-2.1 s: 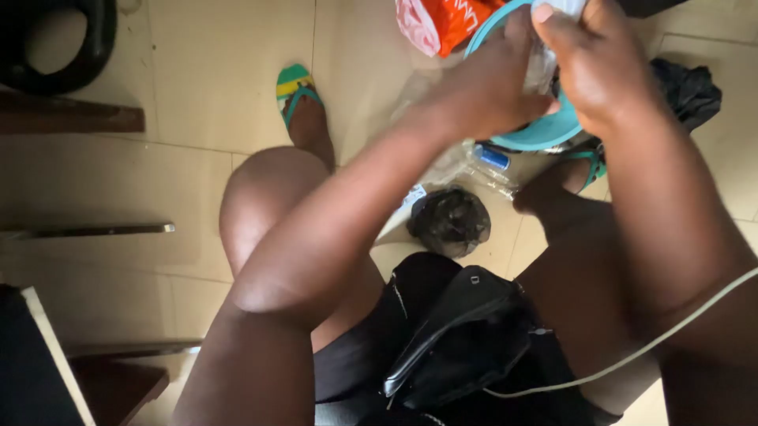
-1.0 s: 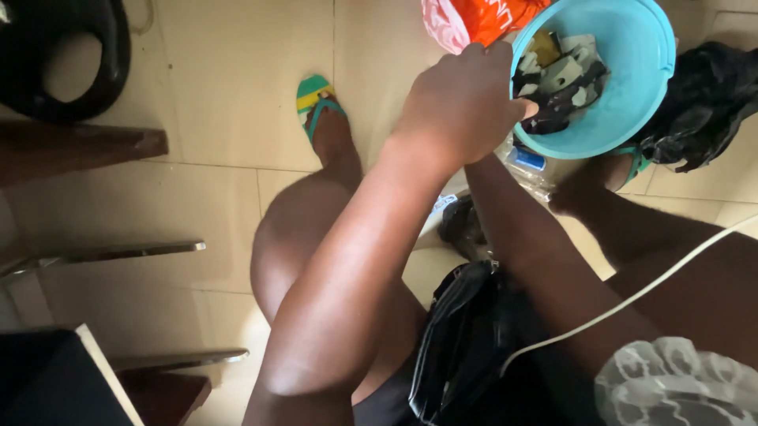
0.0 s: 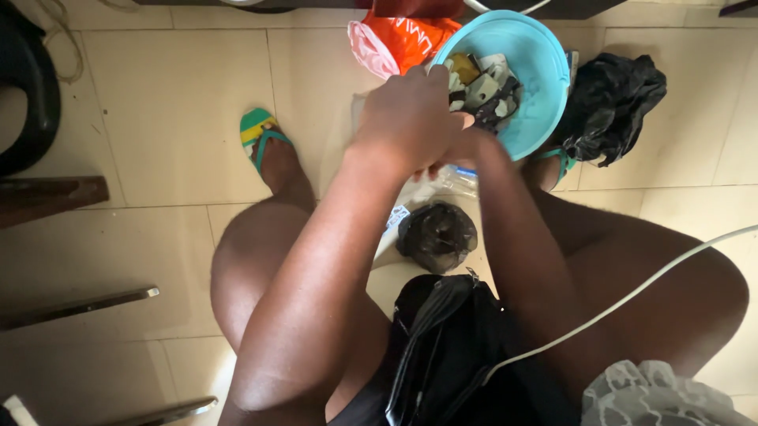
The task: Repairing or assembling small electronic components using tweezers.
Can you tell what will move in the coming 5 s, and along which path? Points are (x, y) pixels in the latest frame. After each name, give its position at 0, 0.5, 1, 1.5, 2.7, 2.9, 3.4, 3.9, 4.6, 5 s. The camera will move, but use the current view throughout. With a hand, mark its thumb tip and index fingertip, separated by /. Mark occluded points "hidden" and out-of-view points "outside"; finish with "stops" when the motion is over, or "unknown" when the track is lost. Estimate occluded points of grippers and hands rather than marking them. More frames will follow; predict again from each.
cream plastic electrical component: (481, 91) (480, 84) (477, 92) (553, 151) (582, 115) (554, 127) (513, 113) (441, 85) (520, 80) (519, 90)
left hand: (465, 122)/(436, 91) (475, 123)/(444, 91) (482, 121)/(457, 89) (508, 160)/(533, 58) outside/(538, 31) (455, 3)/(529, 40) (498, 16)/(510, 50) (428, 0)/(418, 23) outside/(482, 32) outside/(503, 22)
right hand: (440, 160)/(428, 137) (480, 87)/(493, 64) (484, 103)/(489, 88) (545, 130)/(536, 99) (561, 39)/(567, 7) (529, 69)/(533, 27) (512, 59)/(527, 37) (569, 37)/outside (495, 100)/(521, 80) (531, 76)/(537, 57)

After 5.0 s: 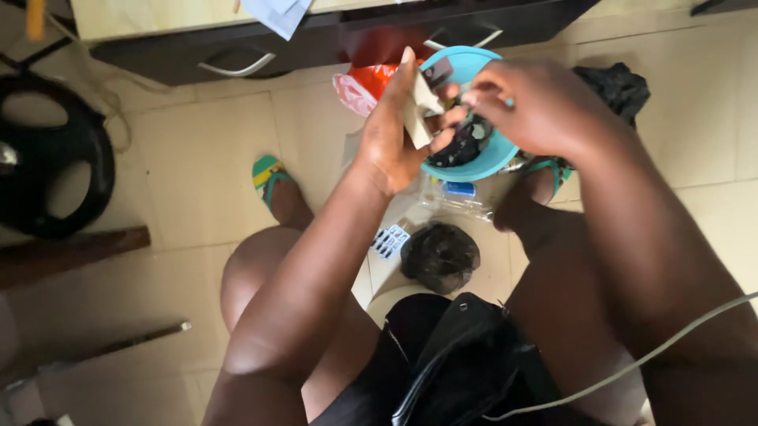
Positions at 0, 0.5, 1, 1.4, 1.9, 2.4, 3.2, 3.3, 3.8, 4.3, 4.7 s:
cream plastic electrical component: (420, 109) (430, 99) (438, 101) (438, 101) (433, 95) (433, 113) (435, 128) (436, 123) (434, 129) (434, 97) (417, 79)
left hand: (403, 55)/(441, 71) (403, 50)/(445, 78) (407, 54)/(454, 96) (408, 57)/(445, 108) (407, 60)/(425, 82) (411, 53)/(451, 98) (422, 55)/(444, 114) (419, 53)/(443, 114) (417, 57)/(444, 114) (400, 51)/(433, 108) (382, 59)/(419, 90)
right hand: (470, 106)/(477, 92) (464, 91)/(466, 67) (445, 93)/(465, 82) (439, 83)/(477, 93) (444, 75)/(468, 85) (435, 93)/(467, 99) (436, 97)/(477, 126) (437, 98)/(470, 126) (433, 103)/(477, 129) (444, 87)/(457, 112) (426, 81)/(441, 109)

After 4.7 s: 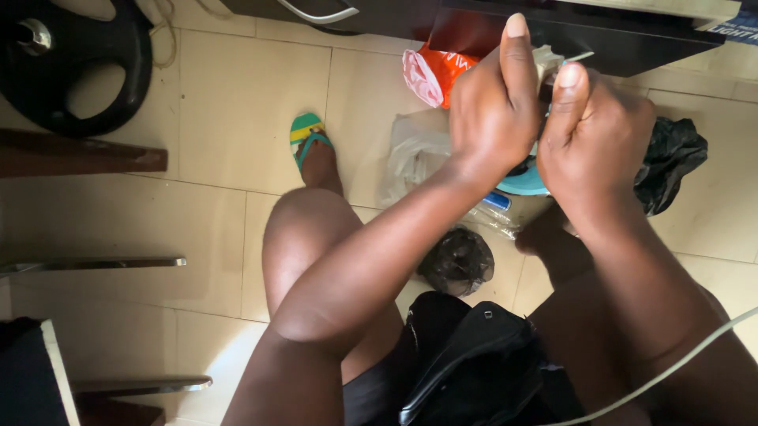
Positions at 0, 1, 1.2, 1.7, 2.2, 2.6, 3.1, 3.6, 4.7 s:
cream plastic electrical component: (545, 66) (534, 90) (528, 112) (546, 96) (576, 67) (571, 63) (581, 51) (552, 38) (523, 58)
left hand: (519, 34)/(529, 79) (529, 23)/(516, 85) (540, 41)/(518, 110) (540, 39)/(528, 94) (579, 15)/(554, 58) (561, 16)/(550, 44) (561, 26)/(557, 11) outside/(546, 8) outside/(538, 9)
right hand: (567, 71)/(556, 105) (535, 105)/(570, 94) (542, 112)/(572, 115) (547, 107)/(573, 128) (601, 80)/(571, 127) (599, 74)/(564, 134) (627, 57)/(577, 133) (626, 44)/(573, 109) (612, 75)/(582, 93)

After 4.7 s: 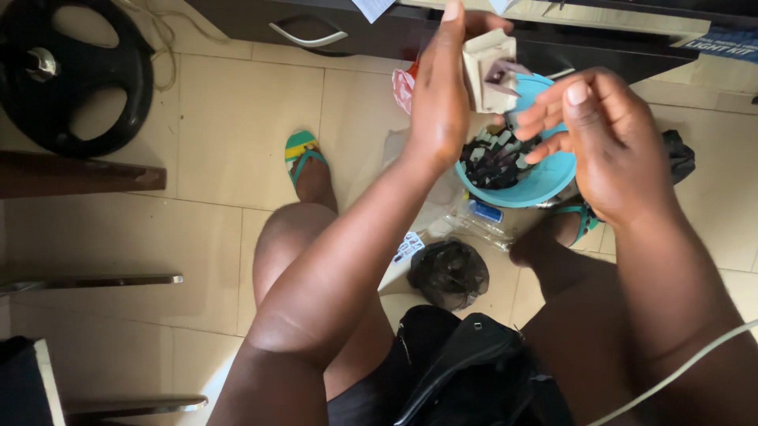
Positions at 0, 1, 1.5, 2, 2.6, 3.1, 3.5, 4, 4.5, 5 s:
cream plastic electrical component: (490, 73) (504, 79) (466, 64) (473, 59) (469, 85) (477, 89) (491, 64) (499, 90) (520, 101) (504, 93)
black metal tweezers: hidden hidden hidden hidden hidden hidden outside (639, 55) (611, 56) (588, 70)
left hand: (444, 8)/(503, 29) (476, 23)/(491, 42) (423, 10)/(462, 26) (421, 26)/(460, 30) (438, 47)/(481, 50) (450, 48)/(480, 62) (449, 19)/(508, 43) (458, 19)/(518, 58) (490, 49)/(537, 73) (482, 41)/(518, 59)
right hand: (572, 88)/(548, 105) (501, 121)/(531, 90) (472, 136)/(499, 81) (476, 109)/(494, 83) (546, 56)/(561, 44) (575, 29)/(589, 1) outside (701, 23)/(669, 52) (623, 35)/(625, 38) (578, 71)/(596, 55)

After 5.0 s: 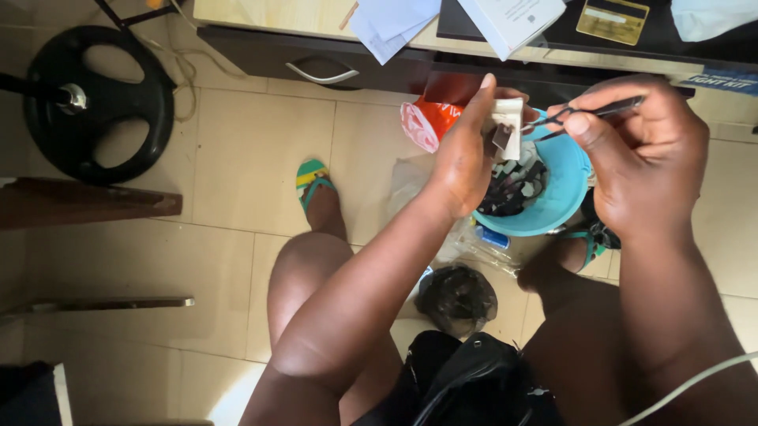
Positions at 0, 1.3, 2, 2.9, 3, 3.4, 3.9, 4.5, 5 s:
cream plastic electrical component: (506, 129) (510, 150) (496, 127) (512, 140) (518, 144) (515, 155) (502, 143) (496, 138) (497, 139)
black metal tweezers: (583, 115) (565, 133) (545, 126) (566, 147) (576, 153) (557, 172) (510, 169) (489, 164) (488, 168)
left hand: (484, 82)/(518, 98) (509, 105)/(529, 127) (481, 84)/(498, 101) (513, 85)/(542, 108) (521, 88)/(547, 115) (536, 88)/(537, 148) (482, 53)/(523, 138) (456, 45)/(506, 137) (462, 44)/(510, 138)
right hand: (573, 116)/(589, 101) (561, 131)/(562, 134) (542, 119)/(548, 115) (569, 146)/(574, 135) (574, 154)/(581, 145) (546, 175)/(549, 156) (523, 171)/(523, 156) (506, 175)/(504, 157) (496, 173)/(503, 169)

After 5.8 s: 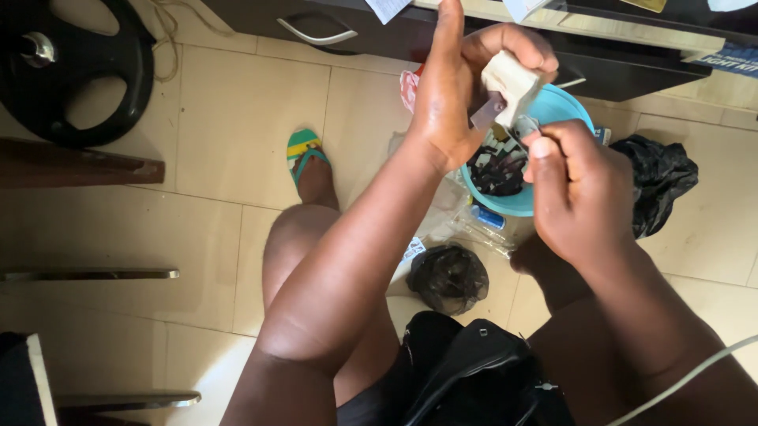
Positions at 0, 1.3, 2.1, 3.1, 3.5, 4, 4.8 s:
cream plastic electrical component: (508, 89) (534, 112) (521, 112) (529, 126) (519, 116) (508, 93) (515, 93)
black metal tweezers: (525, 133) (562, 148) (536, 133) (555, 145) (549, 142) (513, 138) (541, 140)
left hand: (441, 0)/(526, 63) (506, 33)/(556, 106) (485, 19)/(536, 101) (526, 14)/(534, 119) (496, 5)/(528, 106) outside/(525, 70) outside/(528, 74)
right hand: (537, 140)/(530, 141) (559, 136)/(572, 136) (552, 121)/(552, 145) (531, 156)/(535, 149) (522, 152)/(532, 143) (525, 154)/(522, 154) (527, 150)/(534, 124)

